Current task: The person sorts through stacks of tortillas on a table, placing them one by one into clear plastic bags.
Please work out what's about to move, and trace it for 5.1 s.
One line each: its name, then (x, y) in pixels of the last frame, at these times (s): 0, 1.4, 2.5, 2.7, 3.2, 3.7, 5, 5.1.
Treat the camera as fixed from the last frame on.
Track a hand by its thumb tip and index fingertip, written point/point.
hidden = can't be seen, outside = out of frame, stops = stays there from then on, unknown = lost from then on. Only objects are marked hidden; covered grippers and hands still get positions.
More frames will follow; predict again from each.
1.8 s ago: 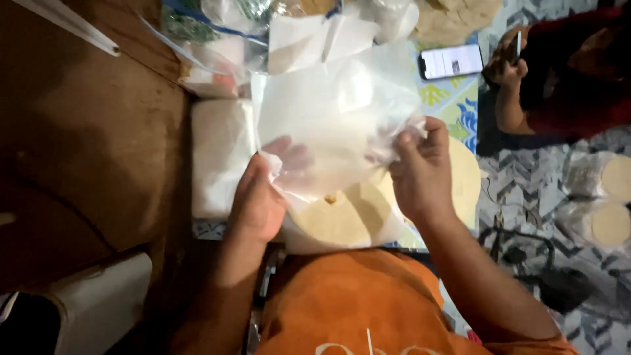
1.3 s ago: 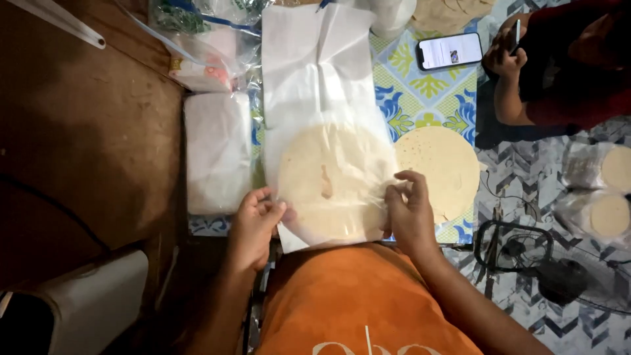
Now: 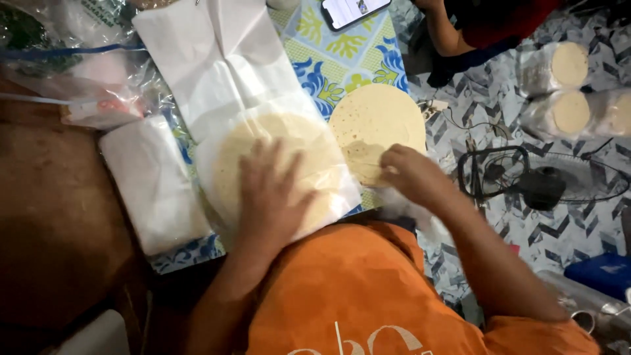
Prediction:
tortilla with one large brown spot: (377, 130) (392, 111) (264, 178) (270, 173) (256, 177) (253, 166) stops
clear plastic sheet: (409, 209) (413, 178) (339, 213) (344, 213) (341, 169) (263, 187) (274, 177) (280, 165)
left hand: (314, 191)/(302, 159) (378, 98)/(379, 84) (213, 190)/(226, 176) (237, 196)/(223, 179) (235, 198)/(222, 183) (265, 200)/(248, 188) (219, 196)/(208, 178) (224, 186)/(199, 156)
right hand: (393, 177)/(384, 170) (414, 118)/(404, 126) (315, 156)/(312, 150) (316, 153)/(319, 150) (370, 92)/(345, 108) (300, 157)/(311, 134) (329, 141)/(316, 124) (359, 112)/(358, 101)

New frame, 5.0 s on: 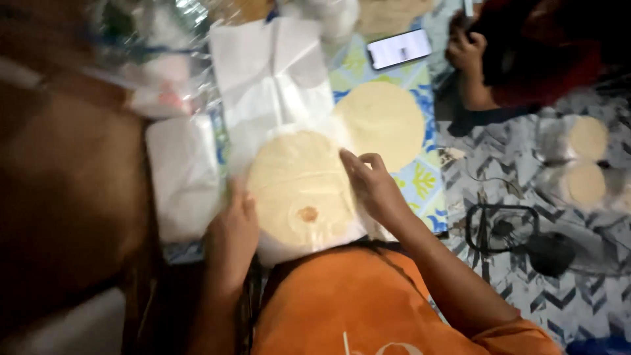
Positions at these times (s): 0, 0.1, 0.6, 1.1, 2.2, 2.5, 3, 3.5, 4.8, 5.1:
plain pale tortilla: (382, 125) (382, 125) (388, 122) (281, 197) hidden hidden hidden hidden (265, 218) (276, 209)
tortilla with several brown spots: hidden hidden hidden (288, 202) (289, 173) (285, 171) (290, 172) (290, 171) (296, 175) (305, 176)
left hand: (249, 201)/(241, 184) (256, 193)/(239, 162) (360, 213)/(345, 166) (242, 180)/(277, 168) (250, 220)/(247, 212) (261, 225)/(255, 214) (264, 224)/(265, 221) (265, 224)/(266, 220) (259, 220)/(257, 218) (278, 227)/(265, 200)
right hand: (358, 169)/(348, 152) (389, 148)/(389, 138) (413, 126)/(420, 114) (310, 237)/(288, 211) (261, 236)/(262, 220) (264, 226)/(263, 221) (273, 234)/(278, 228) (277, 227)/(277, 225) (297, 189)/(301, 184) (266, 218)/(274, 186)

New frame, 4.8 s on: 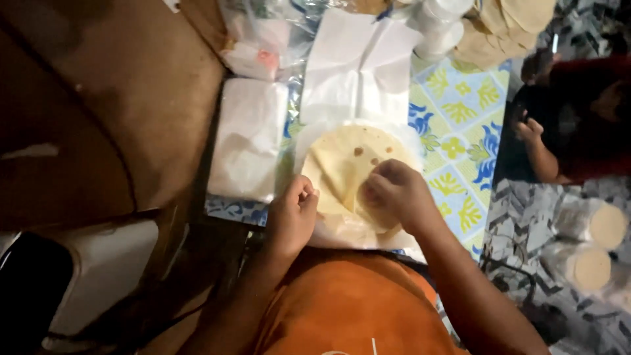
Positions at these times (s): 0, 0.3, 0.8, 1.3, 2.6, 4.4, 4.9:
plain pale tortilla: (323, 197) (340, 192) (370, 182) stops
tortilla with several brown spots: (360, 170) (371, 173) (374, 179) (425, 178) (459, 210) stops
clear plastic sheet: hidden hidden hidden hidden hidden (428, 108) (484, 84)
left hand: (315, 197)/(313, 195) (328, 211)/(327, 181) (334, 196)/(331, 172) (348, 197)/(338, 162) (318, 190)/(327, 181) (391, 102)/(411, 88) (397, 22)/(392, 14)
right hand: (364, 182)/(366, 179) (325, 198)/(340, 171) (357, 187)/(359, 184) (480, 168)/(471, 172) (400, 190)/(400, 179) (459, 140)/(463, 134) (523, 111)/(519, 111)

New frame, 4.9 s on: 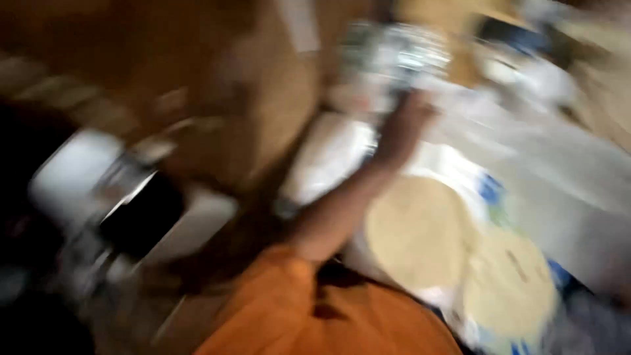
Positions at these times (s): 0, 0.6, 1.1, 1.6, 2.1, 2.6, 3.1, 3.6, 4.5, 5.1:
tortilla with several brown spots: (511, 284) (511, 284) (511, 284) (511, 284) (511, 284) (511, 284) (511, 284) (492, 290) (494, 298) (400, 263)
clear plastic sheet: (532, 168) (497, 185) (466, 199) (499, 224) (494, 227) (418, 228) (400, 255) (395, 259) (395, 259) hidden
left hand: (429, 118)/(426, 112) (463, 216)/(470, 189) (443, 172)/(451, 154) (506, 258)/(505, 241) (400, 190)/(403, 201) (392, 210)/(368, 190) (361, 266)/(358, 237) (349, 278)/(340, 228) (361, 259)/(369, 247) (366, 252)/(358, 238)

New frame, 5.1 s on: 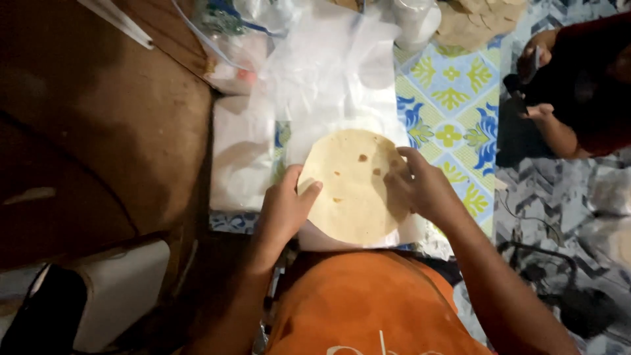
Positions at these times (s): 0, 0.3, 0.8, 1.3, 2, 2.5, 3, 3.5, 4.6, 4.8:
clear plastic sheet: (311, 69) (296, 64) (334, 85) (371, 76) (354, 156) (351, 177) (359, 167) stops
left hand: (319, 186)/(308, 174) (276, 88)/(226, 71) (309, 87)/(311, 84) (268, 122)/(221, 106) (312, 167)/(301, 158) (304, 199)/(293, 172) (392, 186)/(389, 143) (397, 196)/(392, 152) (377, 186)/(381, 166) (378, 187)/(381, 166)
right hand: (386, 178)/(392, 153) (381, 182)/(377, 168) (406, 98)/(370, 112) (411, 80)/(399, 73) (403, 156)/(425, 126) (404, 192)/(401, 166) (407, 187)/(406, 163) outside outside outside

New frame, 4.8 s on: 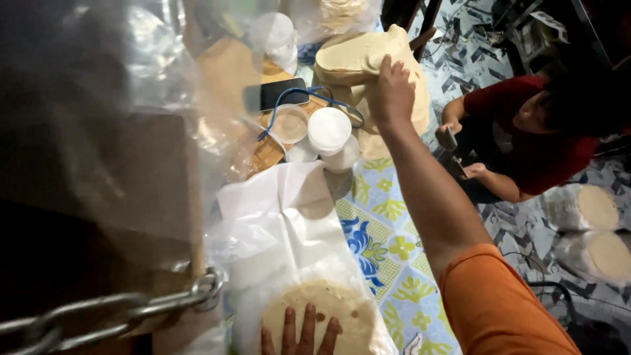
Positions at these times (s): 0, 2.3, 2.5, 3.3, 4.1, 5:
clear plastic sheet: (188, 281) (188, 281) (188, 281) (188, 281) (188, 281) (208, 282)
small stack of tortillas: (367, 59) (417, 263) (392, 260) stops
wrinkled speckled tortilla: hidden (421, 264) (401, 268) (400, 258) (302, 341) (288, 337)
right hand: (373, 81)/(390, 54) (388, 284)/(384, 278) (374, 283)/(372, 279) (406, 260)/(403, 255) (344, 302)/(342, 281) (315, 327)/(309, 313)

